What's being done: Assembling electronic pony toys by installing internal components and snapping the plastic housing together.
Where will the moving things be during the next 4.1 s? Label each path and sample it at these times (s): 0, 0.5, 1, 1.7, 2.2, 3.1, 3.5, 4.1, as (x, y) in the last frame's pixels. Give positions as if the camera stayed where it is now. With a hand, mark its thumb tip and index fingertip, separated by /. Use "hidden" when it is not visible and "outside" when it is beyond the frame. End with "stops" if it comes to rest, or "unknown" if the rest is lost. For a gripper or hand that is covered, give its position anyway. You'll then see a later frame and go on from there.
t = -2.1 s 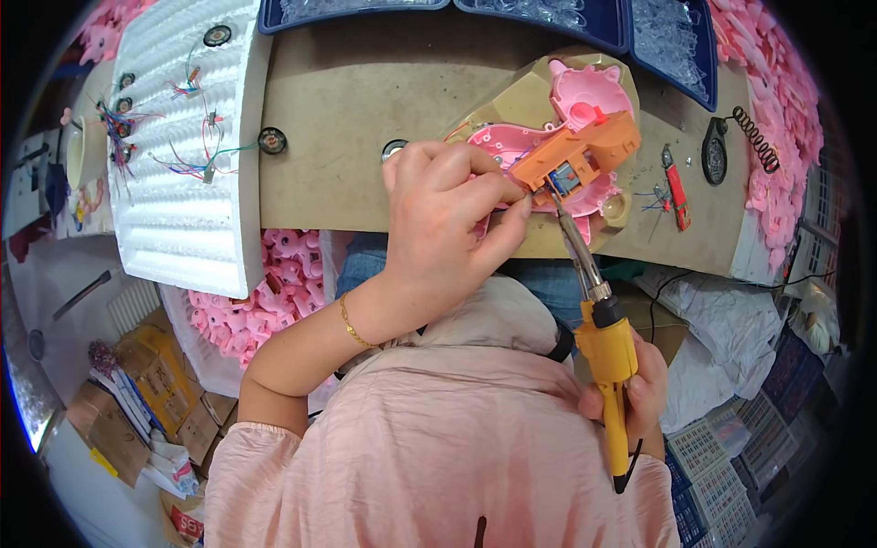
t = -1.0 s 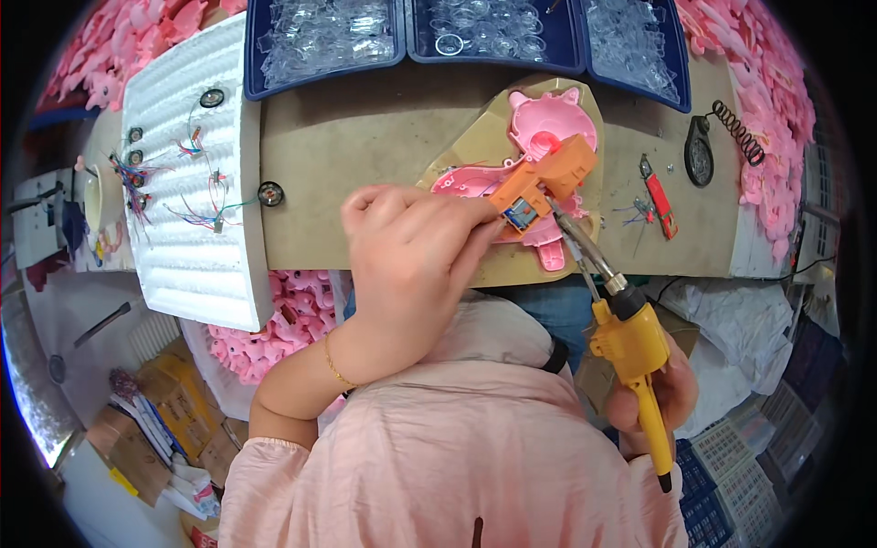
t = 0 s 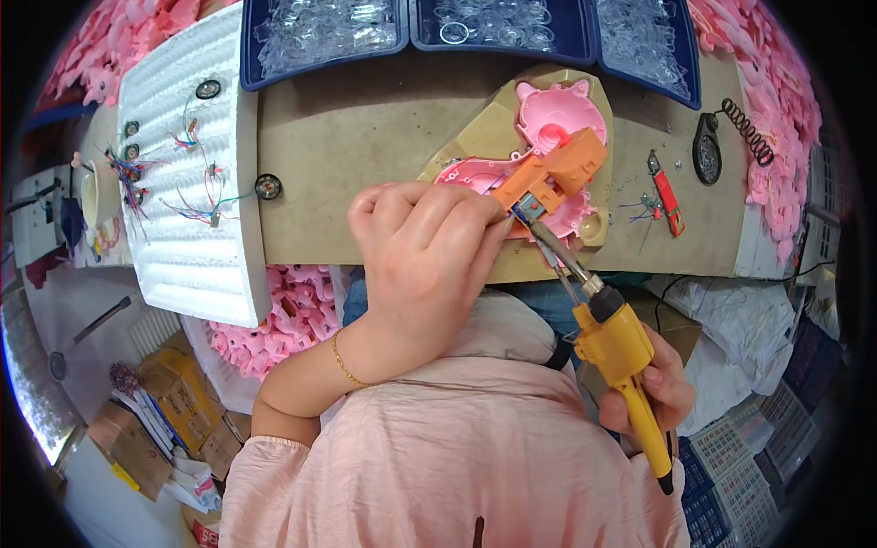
yellow soldering iron: (615, 340) (629, 339) (647, 329) (661, 332) (616, 339) (625, 336) (676, 311) (696, 301)
wire harness with circuit board and speaker: hidden hidden (434, 228) (483, 210) (483, 210) (485, 211) (446, 230) (441, 231)
left hand: (494, 228)/(492, 215) (492, 229)/(491, 211) (429, 262)/(407, 222) (498, 250)/(497, 242) unknown
right hand: (591, 409)/(651, 368) (662, 372)/(620, 321) (633, 401)/(679, 345) (648, 420)/(699, 351) (600, 388)/(650, 360) (663, 366)/(617, 316) (661, 378)/(709, 325) (685, 357)/(723, 320)

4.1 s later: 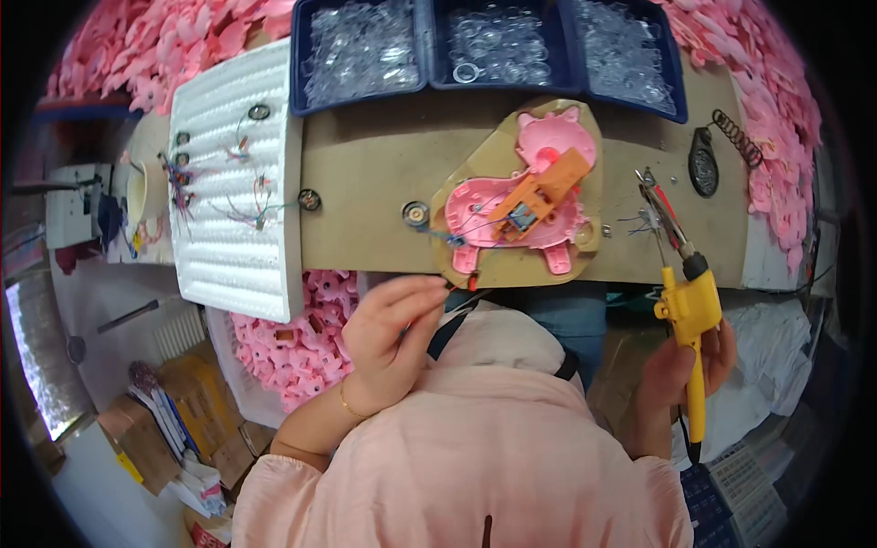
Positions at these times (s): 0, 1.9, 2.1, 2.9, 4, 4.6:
yellow soldering iron: (692, 304) (634, 326) (619, 330) (737, 285) (766, 198) (766, 198)
orange plastic gearbox module: (540, 193) (513, 188) (509, 190) (492, 198) (506, 186) (515, 258)
wire harness with circuit board and speaker: (454, 240) (416, 209) (413, 212) hidden (445, 205) (465, 177)
left hand: (431, 300)/(433, 284) (522, 236)/(519, 231) (520, 237)/(516, 231) (512, 243)/(502, 234) (447, 215)/(442, 184) (459, 243)/(449, 214)
right hand: (683, 358)/(720, 322) (635, 390)/(676, 319) (628, 373)/(628, 309) (728, 344)/(752, 305) (542, 160)/(538, 148) (517, 254)/(483, 197)

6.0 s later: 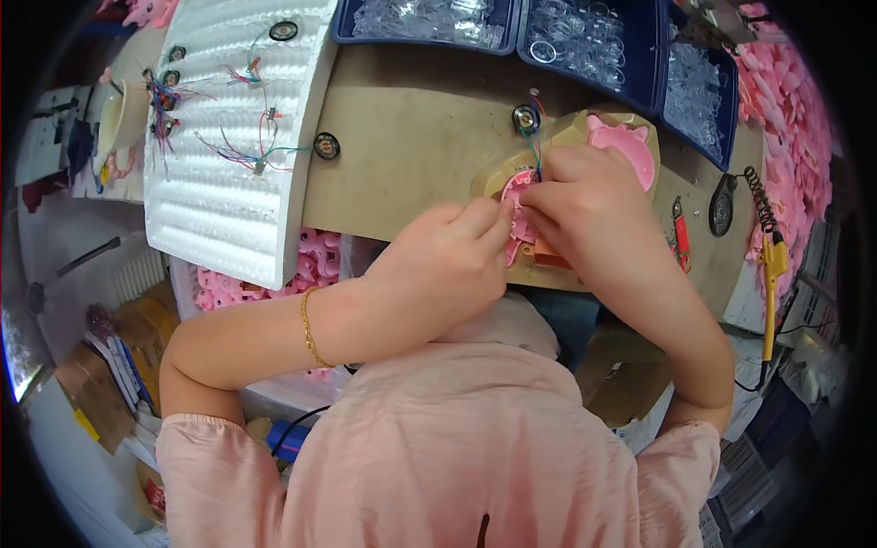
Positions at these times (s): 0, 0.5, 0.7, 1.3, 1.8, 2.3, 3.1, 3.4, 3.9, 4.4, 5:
orange plastic gearbox module: (551, 252) (551, 252) (551, 252) (573, 233) (562, 226) (538, 275) (538, 274) (543, 275) (542, 276) (534, 272) (556, 227)
wire harness with circuit board and speaker: (536, 162) (519, 119) (519, 113) (530, 159) (556, 174) (539, 161) (549, 181) (575, 175) (571, 180) (548, 169) (520, 158)
left hand: (463, 264)/(505, 220) (462, 246)/(489, 202) (463, 254)/(490, 206) (524, 196)/(522, 168) (551, 184)/(543, 164) (574, 175)/(567, 160) (557, 184)/(564, 165) (568, 176)/(572, 164) (562, 184)/(568, 167) (552, 171)/(547, 153) (482, 227)/(494, 193)
right hand: (542, 219)/(545, 206) (514, 203)/(504, 164) (510, 211)/(500, 169) (639, 229)/(642, 205) (618, 228)/(617, 206) (628, 214)/(614, 199) (603, 235)/(603, 223) (563, 216)/(564, 202) (574, 213)/(572, 201) (546, 307)/(576, 262) (585, 258)/(579, 195)

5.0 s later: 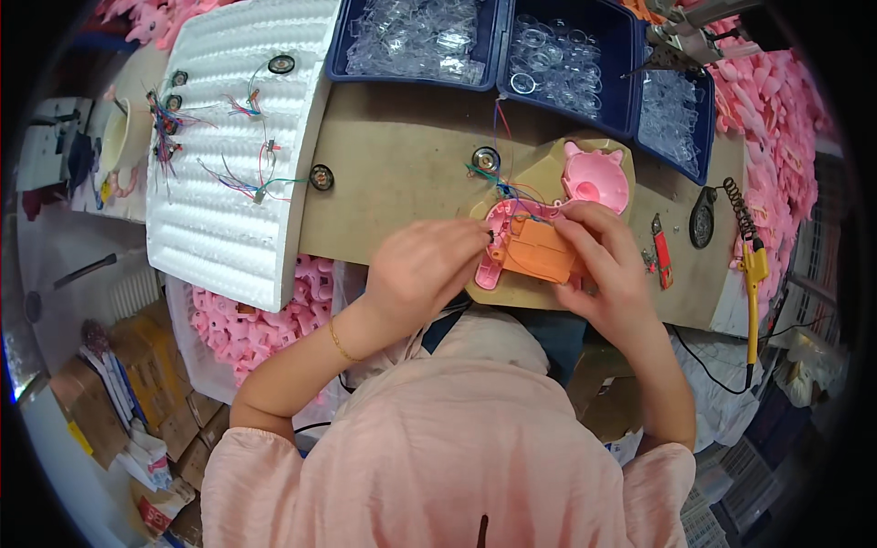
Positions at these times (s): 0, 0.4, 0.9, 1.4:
left hand: (470, 254)/(480, 223) (468, 278)/(492, 250) (459, 285)/(491, 243) (461, 273)/(489, 241)

